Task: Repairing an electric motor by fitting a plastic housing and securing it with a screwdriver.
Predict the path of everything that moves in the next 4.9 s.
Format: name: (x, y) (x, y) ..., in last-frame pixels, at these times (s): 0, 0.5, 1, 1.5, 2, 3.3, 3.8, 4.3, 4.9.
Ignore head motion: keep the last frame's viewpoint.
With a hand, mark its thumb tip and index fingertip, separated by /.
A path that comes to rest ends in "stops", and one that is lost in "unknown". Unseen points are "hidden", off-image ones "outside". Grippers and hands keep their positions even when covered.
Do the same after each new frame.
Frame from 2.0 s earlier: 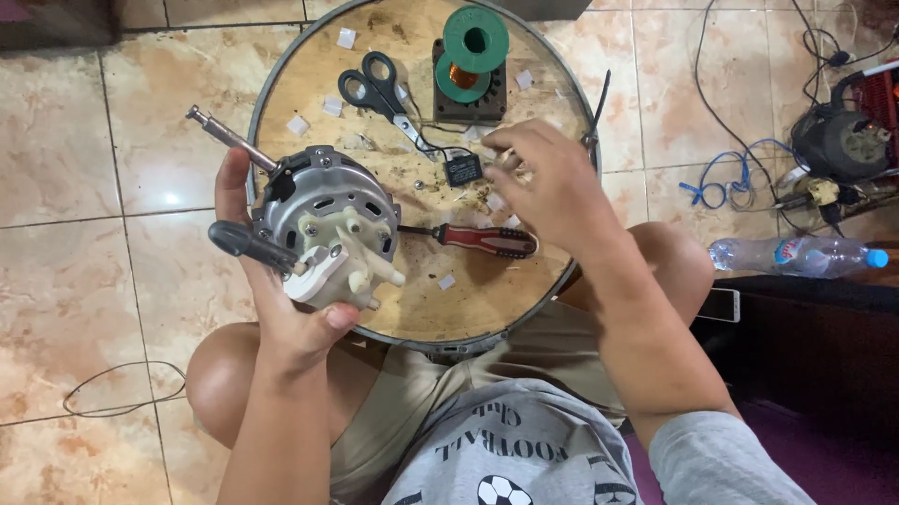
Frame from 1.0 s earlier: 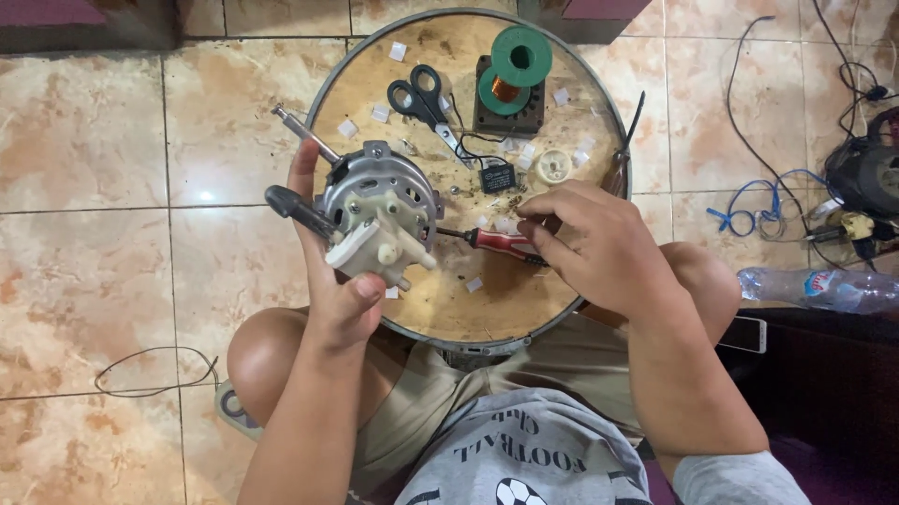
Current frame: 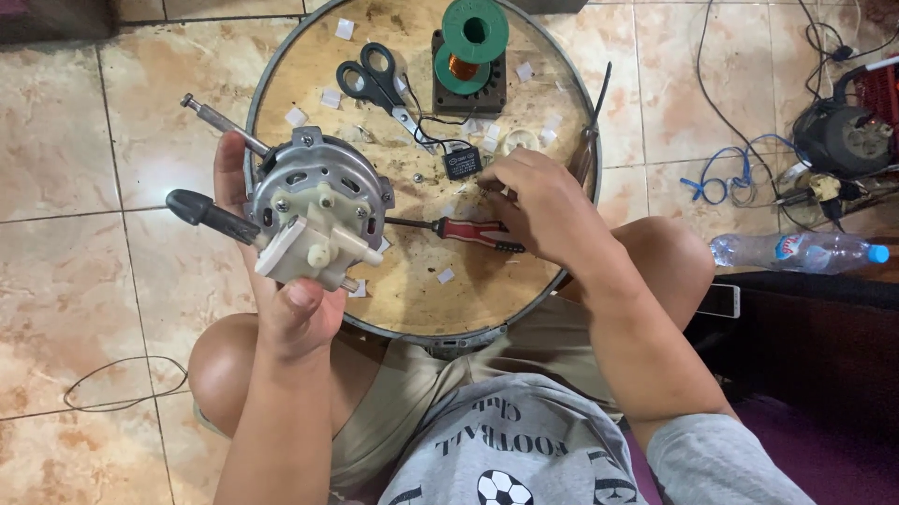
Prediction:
silver electric motor with plastic housing: (317, 202) (314, 198) (310, 185) (336, 210) (332, 171) (322, 167) (328, 166) (335, 173) (337, 183)
small brass screw: hidden hidden (455, 205) (468, 244) (375, 252) hidden hidden hidden hidden
left hand: (301, 290)/(231, 135) (307, 278)/(240, 135) (306, 256)/(239, 131) (368, 303)/(255, 144) (336, 236)/(242, 129) (326, 221)/(229, 133) (336, 232)/(239, 132) (346, 248)/(239, 131) (364, 270)/(232, 131)
right hand: (539, 202)/(484, 183) (493, 190)/(489, 175) (455, 221)/(469, 206) (461, 255)/(482, 241) (390, 265)/(393, 268) (379, 257)/(360, 239) (368, 249)/(376, 250) (372, 255)/(392, 266) (379, 278)/(408, 279)

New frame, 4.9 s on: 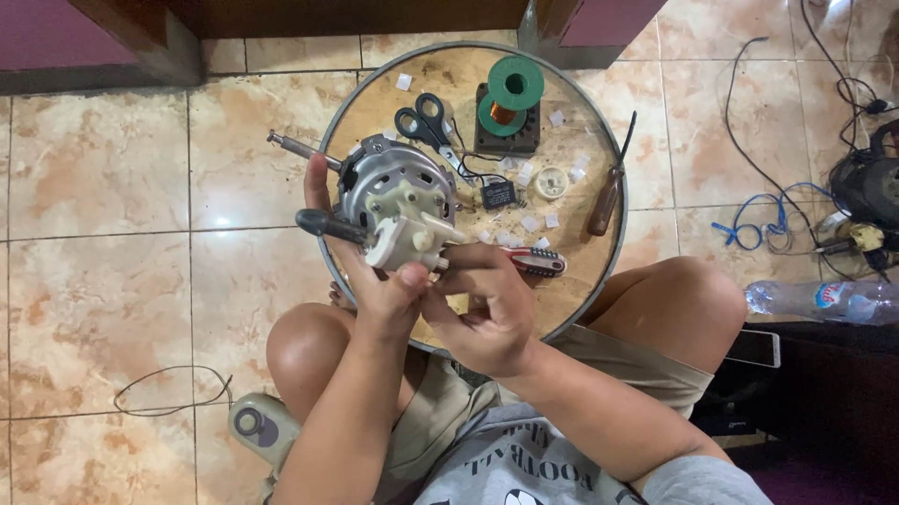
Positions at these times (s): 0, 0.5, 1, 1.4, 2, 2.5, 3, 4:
silver electric motor with plastic housing: (396, 201) (389, 194) (380, 198) (376, 197) (370, 200) (354, 213) (338, 208) (351, 205)
red and white handled screwdriver: (517, 258) (517, 258) (517, 258) (517, 258) (494, 250) (496, 237) (439, 265) (431, 269)
left hand: (415, 269)/(317, 158) (406, 261)/(308, 158) (386, 259)/(297, 160) (384, 258)/(294, 159) (376, 269)/(287, 159) (389, 273)/(296, 171) (394, 261)/(296, 174) (421, 252)/(314, 182)
right hand: (421, 285)/(447, 285) (479, 268)/(497, 268) (530, 201)/(529, 192) (525, 190)/(519, 190) (499, 284)/(497, 240) (532, 240)/(525, 210) (520, 273)/(526, 237) (531, 290)/(522, 249)

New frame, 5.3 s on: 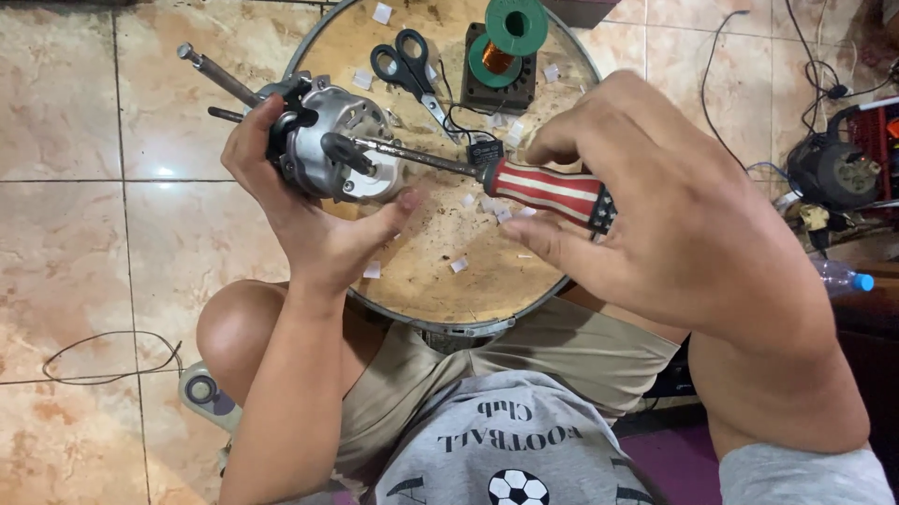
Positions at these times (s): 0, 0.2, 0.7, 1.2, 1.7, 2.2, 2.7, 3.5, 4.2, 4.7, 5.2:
silver electric motor with plastic housing: (332, 142) (332, 142) (336, 145) (342, 150) (340, 151) (346, 152) (351, 150) (327, 156) (328, 160) (349, 171) (388, 169)
red and white handled screwdriver: (503, 178) (504, 174) (505, 187) (503, 215) (497, 230) (506, 235) (523, 232) (484, 202) (468, 211) (466, 210) (478, 220)
left hand: (416, 190)/(276, 106) (414, 190)/(276, 108) (413, 196)/(273, 108) (412, 215)/(273, 106) (405, 224)/(270, 114) (406, 225)/(273, 110) (408, 225)/(278, 110) (315, 244)/(257, 98) (269, 229)/(262, 89) (409, 254)/(268, 108) (457, 229)/(330, 120)
right hand: (508, 224)/(544, 166) (517, 194)/(555, 171) (531, 211)/(560, 180) (522, 247)/(557, 211) (499, 251)/(534, 239) (499, 259)/(539, 247) (516, 262)/(566, 254) (487, 221)/(497, 189) (472, 235)/(473, 203) (477, 225)/(480, 190) (431, 184)/(436, 178)

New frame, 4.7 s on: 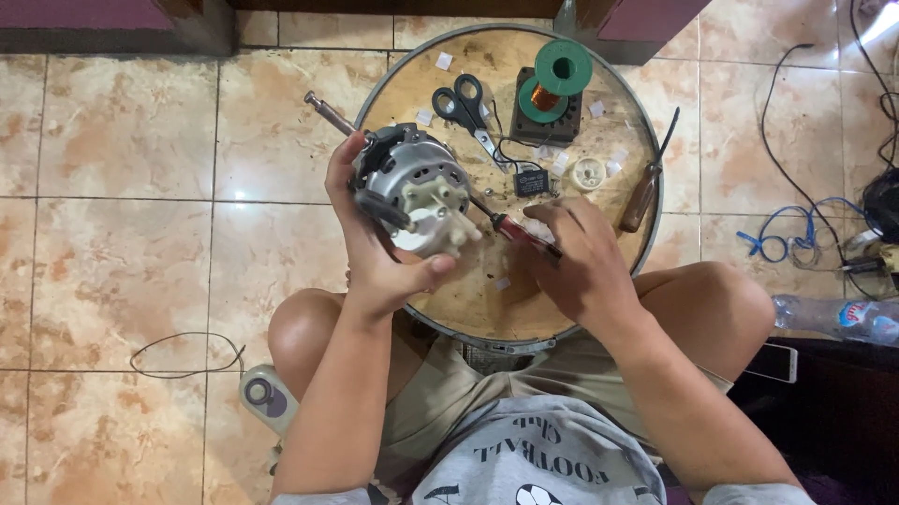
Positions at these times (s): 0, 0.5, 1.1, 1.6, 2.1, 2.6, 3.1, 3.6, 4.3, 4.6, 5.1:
silver electric motor with plastic housing: (412, 189) (445, 189) (431, 176) (436, 178) (434, 180) (445, 172) (437, 175) (442, 178) (441, 178) (443, 180) (434, 191)
red and white handled screwdriver: (511, 230) (521, 237) (535, 246) stops
left hand: (459, 264)/(351, 137) (502, 244)/(401, 147) (503, 231)/(390, 142) (506, 234)/(391, 144) (497, 235)/(387, 149) (504, 233)/(394, 143) (500, 230)/(389, 147) (503, 234)/(393, 148) (507, 236)/(395, 151) (507, 237)/(394, 148) (470, 257)/(374, 145)
right hand: (521, 244)/(525, 213) (481, 202)/(486, 198) (476, 190)/(473, 187) (472, 189)/(476, 187) (460, 190)/(468, 191) (457, 189)/(474, 189) (457, 186)/(469, 200) (460, 186)/(473, 201) (468, 194)/(474, 194) (477, 197)/(485, 192) (544, 218)/(540, 214)

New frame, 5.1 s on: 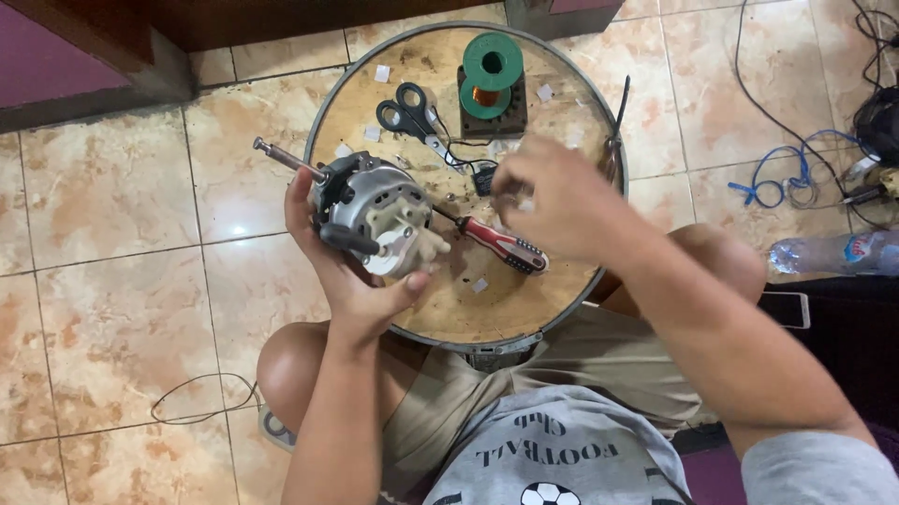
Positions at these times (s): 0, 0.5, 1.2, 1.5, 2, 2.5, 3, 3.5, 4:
silver electric motor with plastic housing: (371, 212) (359, 212) (362, 213) (385, 214) (392, 223) (397, 229) (404, 226) (393, 227) (395, 223)
small silver screw: hidden hidden (481, 202) (487, 212) (444, 231) hidden hidden hidden hidden
left hand: (420, 271)/(303, 177) (394, 269)/(285, 177) (404, 266)/(298, 173) (434, 273)/(327, 174) (438, 285)/(334, 174) (449, 289)/(344, 171) (459, 289)/(350, 176) (440, 291)/(333, 170) (448, 289)/(331, 175)
right hand: (503, 213)/(499, 208) (518, 189)/(516, 181) (489, 208)/(489, 193) (497, 222)/(490, 204) (455, 244)/(461, 229) (432, 228)/(421, 227) (433, 233)/(435, 232) (413, 224)/(407, 218) (417, 223)/(401, 225)

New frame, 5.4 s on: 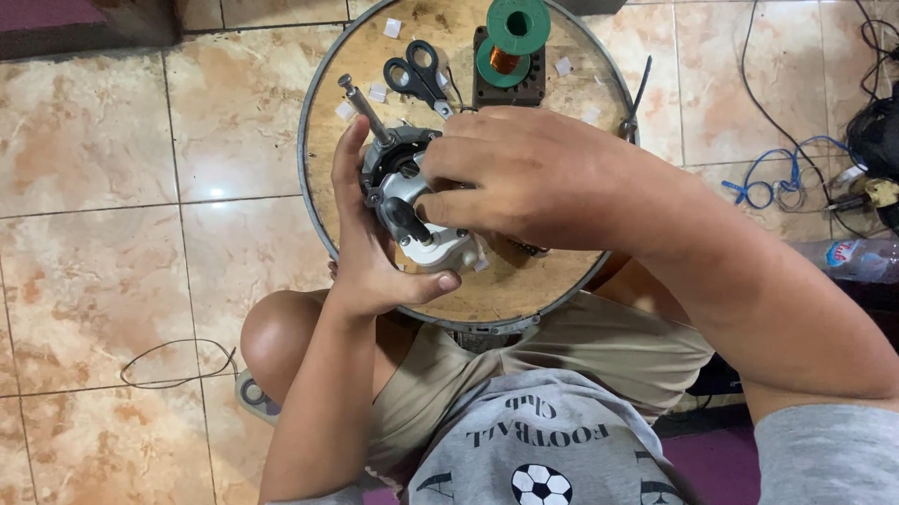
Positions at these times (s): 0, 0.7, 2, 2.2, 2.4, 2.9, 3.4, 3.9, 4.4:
silver electric motor with plastic housing: (419, 196) (423, 195) (408, 192) (404, 190) (409, 187) (391, 184) (392, 186) (412, 196) (412, 195)
small silver screw: hidden hidden hidden hidden hidden hidden hidden (472, 211) (439, 207)
left hand: (453, 275)/(360, 117) (460, 271)/(368, 120) (449, 266)/(355, 117) (450, 261)/(351, 113) (456, 258)/(353, 113) (433, 251)/(319, 117) (440, 258)/(320, 121) (461, 274)/(351, 127) (465, 271)/(350, 134)
right hand: (448, 181)/(450, 203) (448, 190)/(448, 198) (451, 200)/(436, 200) (456, 194)/(433, 187) (453, 188)/(436, 181) (504, 167)/(504, 171) (533, 168)/(536, 181) (485, 217)/(473, 196) (445, 209)/(445, 196)

